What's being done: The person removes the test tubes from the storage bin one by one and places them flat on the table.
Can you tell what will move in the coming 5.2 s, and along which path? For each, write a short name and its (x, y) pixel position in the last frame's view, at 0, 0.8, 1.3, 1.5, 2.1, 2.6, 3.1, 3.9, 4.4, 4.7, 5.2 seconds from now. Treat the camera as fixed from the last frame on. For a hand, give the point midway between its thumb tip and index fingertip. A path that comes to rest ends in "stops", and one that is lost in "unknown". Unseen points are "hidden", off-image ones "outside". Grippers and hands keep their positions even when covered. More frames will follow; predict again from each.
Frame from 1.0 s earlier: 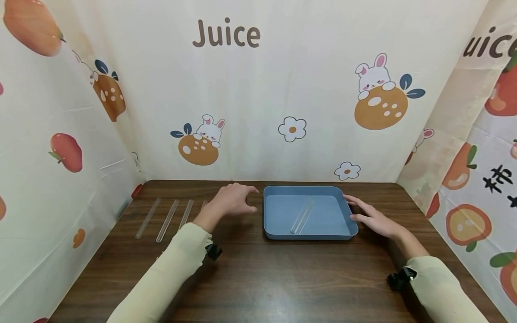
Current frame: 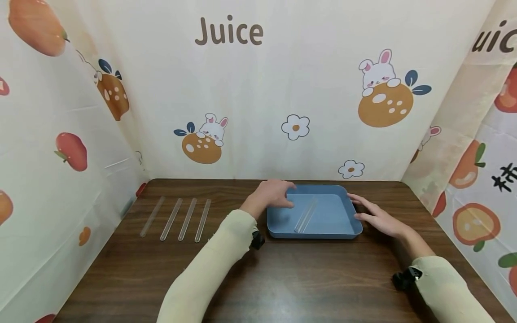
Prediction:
clear test tube: (304, 214) (304, 214) (301, 216) (298, 216) (298, 216) (298, 215) (297, 215) (298, 212) (295, 210) (291, 210) (279, 207)
left hand: (295, 197) (309, 201) (310, 205) (310, 207) (309, 209) (309, 210) (307, 211) (306, 206) (301, 204) (297, 203) (284, 200)

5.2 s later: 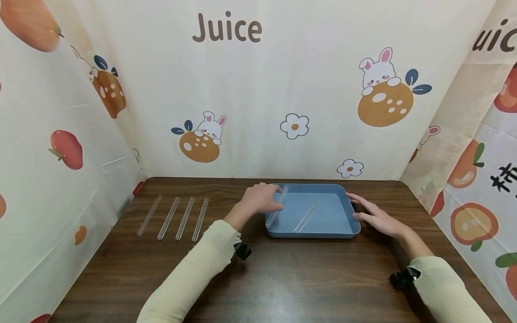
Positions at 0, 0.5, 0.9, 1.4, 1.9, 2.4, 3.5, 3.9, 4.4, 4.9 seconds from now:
clear test tube: (277, 206) (261, 205) (247, 206) (233, 207) (223, 211) (221, 216) (219, 220) stops
left hand: (282, 199) (266, 198) (251, 199) (236, 200) (224, 204) (222, 210) (220, 215) stops

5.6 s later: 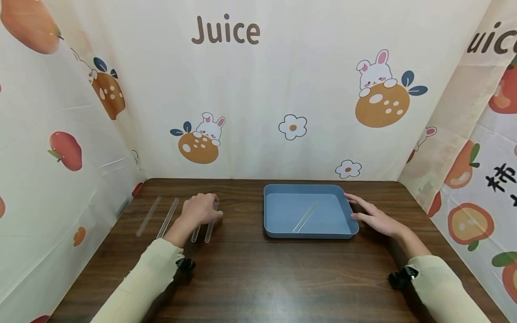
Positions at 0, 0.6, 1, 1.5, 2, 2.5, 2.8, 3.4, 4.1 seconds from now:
left hand: (218, 208) (223, 204) (235, 200) (255, 199) (271, 200) (286, 199) (294, 200) (308, 205) (311, 212)

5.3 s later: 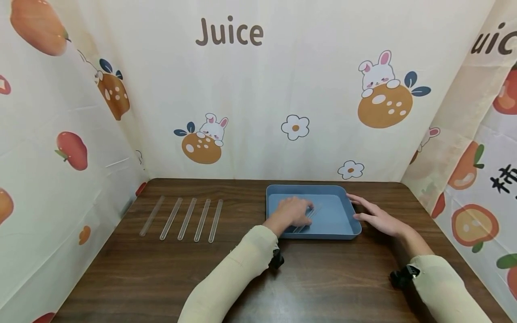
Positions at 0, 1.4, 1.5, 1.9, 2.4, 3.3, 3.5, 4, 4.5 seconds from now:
clear test tube: (305, 218) (307, 209) (306, 209) (299, 208) (285, 205) (252, 202) (243, 203) (235, 204) (235, 215)
left hand: (314, 216) (314, 206) (312, 206) (304, 204) (290, 200) (254, 197) (245, 196) (236, 199) (236, 210)

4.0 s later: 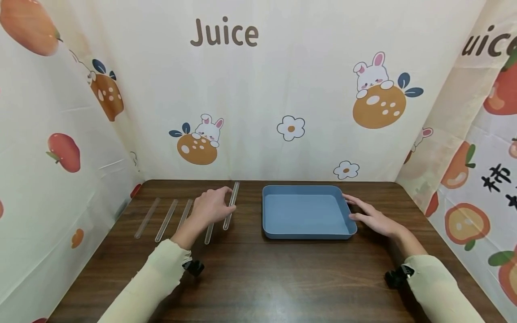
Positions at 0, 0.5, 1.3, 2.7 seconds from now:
clear test tube: (231, 205) (232, 216) (232, 222) (229, 221)
left hand: (232, 200) (232, 211) (231, 218) (228, 213)

